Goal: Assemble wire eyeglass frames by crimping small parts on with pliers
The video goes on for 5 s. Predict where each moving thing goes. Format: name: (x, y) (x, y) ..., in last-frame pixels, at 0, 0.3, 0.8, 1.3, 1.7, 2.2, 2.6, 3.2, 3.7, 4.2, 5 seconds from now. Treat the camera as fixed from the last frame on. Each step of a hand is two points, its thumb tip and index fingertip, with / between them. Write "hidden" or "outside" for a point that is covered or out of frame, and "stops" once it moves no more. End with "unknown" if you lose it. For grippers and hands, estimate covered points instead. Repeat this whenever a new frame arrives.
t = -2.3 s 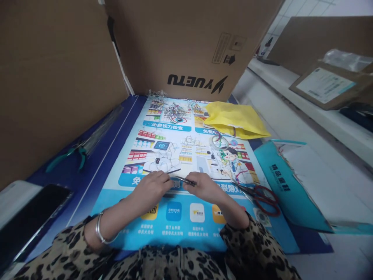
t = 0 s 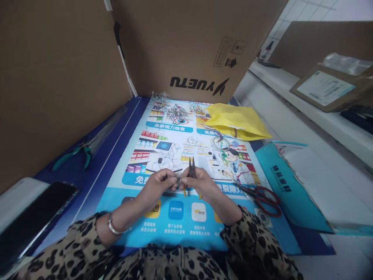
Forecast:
yellow-handled pliers: (192, 173) (195, 170) (184, 140) (184, 138) (184, 138) (187, 145) (195, 152) (187, 151) (184, 153) stops
small bent wire piece: (179, 180) (180, 175) (177, 147) hidden hidden hidden hidden hidden hidden hidden hidden
left hand: (177, 178)/(175, 181) (176, 176)/(176, 178) (160, 192)/(161, 191) (160, 192)/(162, 195) (163, 196)/(165, 198) (167, 201)/(166, 202) (167, 200)/(165, 201) (164, 197)/(164, 202) (161, 193)/(164, 196) stops
right hand: (183, 180)/(183, 179) (187, 177)/(187, 175) (178, 147)/(180, 145) (178, 144)/(181, 142) (179, 143)/(180, 142) (185, 151)/(185, 149) (193, 155)/(192, 155) (190, 153)/(183, 147) stops

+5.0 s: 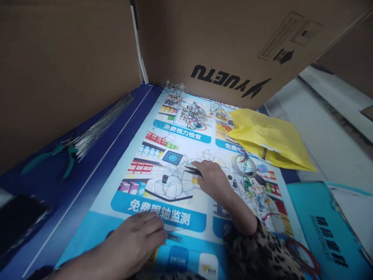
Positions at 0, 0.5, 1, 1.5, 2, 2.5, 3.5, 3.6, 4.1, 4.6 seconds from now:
yellow-handled pliers: (197, 172) (198, 171) (200, 173) (200, 172) (203, 171) (219, 165) (201, 164) (199, 162) (194, 158) (199, 166)
left hand: (159, 238)/(164, 244) (159, 237)/(162, 245) (159, 237)/(165, 241) (168, 241)/(174, 237) (163, 237)/(171, 237) (164, 239)/(172, 239) (162, 233)/(172, 235) (162, 233)/(171, 235) (160, 234)/(169, 237) (159, 235)/(169, 238)
right hand: (201, 175)/(192, 165) (202, 176)/(195, 168) (203, 176)/(196, 169) (202, 176)/(195, 169) (203, 174)/(196, 169) (208, 166)/(205, 165) (199, 165)/(198, 162) (197, 165)/(196, 160) (193, 161)/(194, 161) (197, 169)/(196, 167)

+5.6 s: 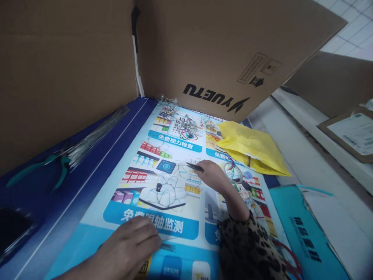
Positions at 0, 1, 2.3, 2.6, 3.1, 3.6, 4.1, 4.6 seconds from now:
yellow-handled pliers: (199, 169) (190, 169) (169, 177) (167, 179) (181, 185) (180, 186) (181, 183) (184, 189)
left hand: (153, 246)/(163, 249) (153, 247)/(163, 249) (151, 244)/(163, 246) (152, 243)/(164, 244) (151, 242)/(163, 244) (152, 244)/(164, 244) (152, 234)/(162, 230) (173, 185)/(178, 169)
right hand: (196, 170)/(196, 171) (192, 175)/(190, 174) (169, 179)/(169, 180) (169, 179)/(169, 180) (179, 193)/(187, 185) (180, 191)/(185, 187) (180, 188)/(188, 186) (177, 195)/(185, 188)

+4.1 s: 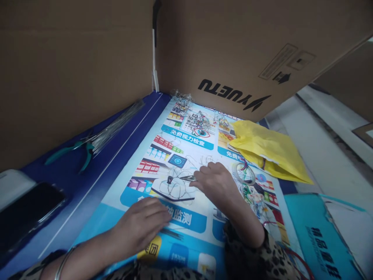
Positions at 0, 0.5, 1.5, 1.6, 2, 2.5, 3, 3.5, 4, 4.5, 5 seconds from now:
yellow-handled pliers: (192, 178) (197, 183) (203, 175) (204, 175) (202, 176) (202, 178) (202, 176) (201, 177) (202, 181) (199, 176) (193, 178)
thin wire eyeglass frame: (185, 174) (189, 176) (191, 170) (191, 170) (190, 171) (191, 172) (190, 171) (192, 171) (193, 173) (187, 164) (191, 169)
left hand: (164, 221)/(173, 219) (187, 178)/(193, 163) (193, 156)/(193, 162) (193, 156)/(193, 163) (194, 157)/(193, 165) (193, 161)/(193, 167) (194, 159)/(193, 166) (194, 160)/(194, 167) (197, 167)/(199, 175) (187, 154)/(191, 155) (195, 162)/(197, 164)
right hand: (191, 183)/(199, 182) (190, 188)/(197, 183) (204, 177)/(206, 169) (204, 178)/(206, 169) (206, 177)/(204, 170) (208, 176)/(205, 172) (205, 177)/(204, 172) (197, 181)/(205, 181) (199, 184)/(204, 187) (203, 178)/(203, 171) (200, 180)/(196, 174)

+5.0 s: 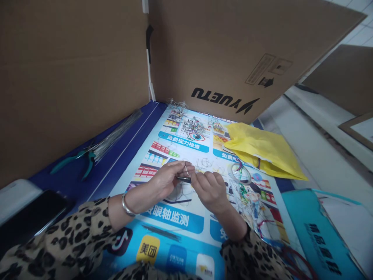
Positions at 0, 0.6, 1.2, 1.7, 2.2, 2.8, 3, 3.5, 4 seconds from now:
yellow-handled pliers: (188, 180) (188, 180) (187, 181) (190, 183) (192, 185) (202, 186) (200, 188) (200, 186) (197, 185)
thin wire eyeglass frame: (186, 171) (186, 172) (186, 172) (189, 176) (191, 180) (193, 181) (192, 182) (178, 170) (181, 174)
left hand: (188, 164)/(190, 165) (188, 165)/(190, 166) (189, 165)/(190, 166) (192, 170)/(198, 174) (193, 175)/(199, 178) (196, 180)/(202, 176) (196, 180)/(203, 176) (171, 161)/(172, 162) (175, 170)/(173, 171)
right hand: (195, 181)/(191, 175) (194, 180)/(190, 175) (191, 181)/(190, 177) (185, 186)/(190, 188) (185, 190)/(191, 197) (197, 188)/(201, 193) (194, 190)/(198, 193) (197, 189)/(202, 190) (194, 188)/(200, 188)

